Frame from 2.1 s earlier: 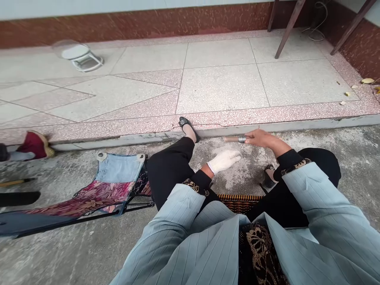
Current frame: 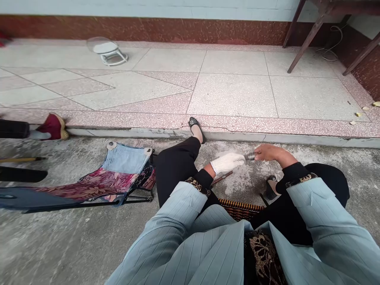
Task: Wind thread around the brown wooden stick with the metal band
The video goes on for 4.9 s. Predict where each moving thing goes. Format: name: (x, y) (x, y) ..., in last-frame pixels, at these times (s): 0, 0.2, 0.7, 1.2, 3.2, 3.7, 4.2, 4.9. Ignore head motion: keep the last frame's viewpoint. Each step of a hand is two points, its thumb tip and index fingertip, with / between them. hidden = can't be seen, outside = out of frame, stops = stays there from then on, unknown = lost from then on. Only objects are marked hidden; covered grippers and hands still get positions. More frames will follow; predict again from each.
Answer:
brown wooden stick with metal band: (251, 157) (250, 163) (252, 172) (249, 143) (249, 173) (248, 138) (245, 143) (245, 171)
small dark reddish spindle stick: (222, 178) (224, 180) (225, 178) (230, 178) (242, 182) (239, 179) (235, 176) (230, 172)
right hand: (255, 160)/(254, 160) (256, 166)/(247, 164) (258, 175)/(252, 174) (249, 147)/(247, 146) (255, 175)/(258, 173) (248, 143)/(251, 146) (248, 149)/(249, 151) (252, 173)/(256, 172)

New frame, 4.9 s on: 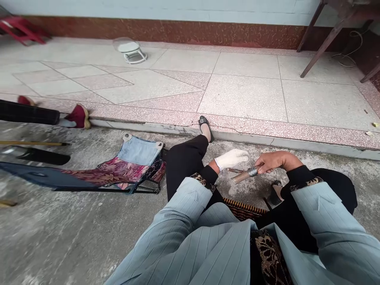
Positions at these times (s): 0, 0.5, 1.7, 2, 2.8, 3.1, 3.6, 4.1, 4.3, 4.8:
brown wooden stick with metal band: (252, 172) (257, 140) (255, 144) (258, 152) (261, 150) (257, 170) (263, 145) (259, 146) (261, 143) (257, 152)
small dark reddish spindle stick: (237, 171) (244, 173) (245, 169) (235, 172) (232, 175) (225, 177) hidden hidden hidden hidden
left hand: (248, 158)/(248, 160) (253, 161)/(250, 166) (253, 158)/(250, 162) (252, 166)/(249, 169) (251, 162)/(250, 165) (248, 155)/(247, 158) (249, 161)/(249, 164) unknown
right hand: (260, 174)/(263, 174) (258, 146)/(260, 148) (258, 148)/(261, 152) (261, 156)/(263, 156) (264, 154)/(267, 155) (264, 173)/(264, 174) (265, 150)/(268, 151) (263, 152)/(261, 153) (262, 148)/(263, 149) (262, 157)/(259, 158)

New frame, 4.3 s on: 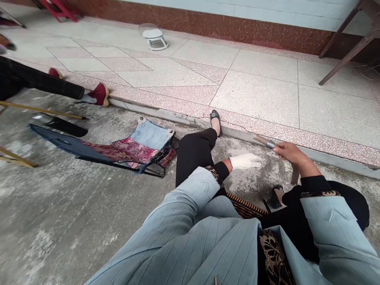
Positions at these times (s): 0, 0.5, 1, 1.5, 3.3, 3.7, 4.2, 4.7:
brown wooden stick with metal band: (271, 145) (268, 153) (264, 174) (268, 147) (268, 173) (270, 146) (273, 141) (266, 164)
right hand: (271, 150)/(272, 152) (272, 159)/(268, 160) (271, 175)/(270, 176) (271, 152)/(271, 156) (274, 173)/(272, 173) (272, 152)/(273, 153) (275, 148)/(271, 148) (273, 167)/(265, 166)

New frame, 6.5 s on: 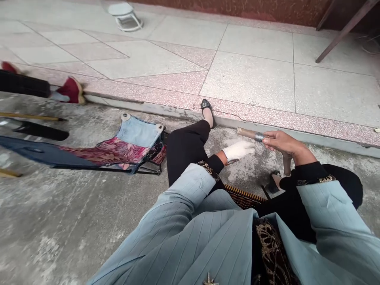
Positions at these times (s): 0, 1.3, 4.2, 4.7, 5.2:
brown wooden stick with metal band: (259, 137) (262, 161) (264, 150) (262, 164) (262, 138)
left hand: (255, 151)/(252, 154) (255, 154)/(255, 156) (257, 152)/(258, 155) (258, 161)/(254, 161) (252, 146)/(254, 148)
right hand: (261, 141)/(262, 143) (264, 162)/(262, 161) (266, 155)/(258, 152) (264, 164)/(262, 163) (262, 143)/(261, 140)

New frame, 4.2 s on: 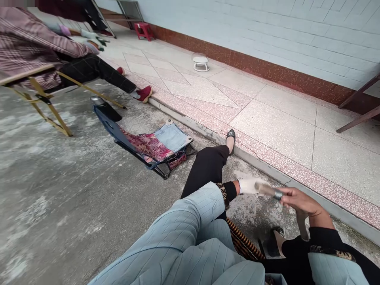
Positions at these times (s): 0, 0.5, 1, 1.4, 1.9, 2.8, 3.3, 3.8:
brown wooden stick with metal band: (278, 195) (273, 210) (278, 182) (282, 183) (281, 184) (278, 186) (271, 212) (278, 189)
left hand: (272, 194)/(272, 197) (271, 204)/(267, 203) (268, 186)/(268, 189) (269, 190)/(268, 190) (267, 191)/(266, 193) (271, 191)/(267, 195) (267, 191)/(264, 191) (266, 197)/(264, 198)
right hand: (281, 200)/(272, 194) (276, 210)/(273, 209) (277, 188)/(276, 184) (283, 190)/(275, 186) unknown

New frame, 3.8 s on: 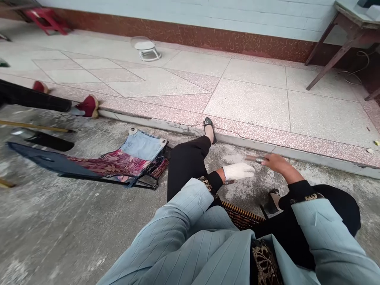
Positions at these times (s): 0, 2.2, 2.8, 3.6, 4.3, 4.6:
brown wooden stick with metal band: (260, 161) (256, 168) (258, 157) (258, 153) stops
small dark reddish spindle stick: (229, 182) (227, 182) (228, 185) (228, 188) (231, 187) (232, 189)
left hand: (250, 172)/(249, 174) (251, 174)/(249, 176) (253, 172)/(249, 176) (252, 168)/(249, 171) (254, 164)/(251, 169) (254, 171)/(253, 172)
right hand: (261, 164)/(264, 166) (259, 171)/(263, 172) (260, 159)/(264, 161) stops

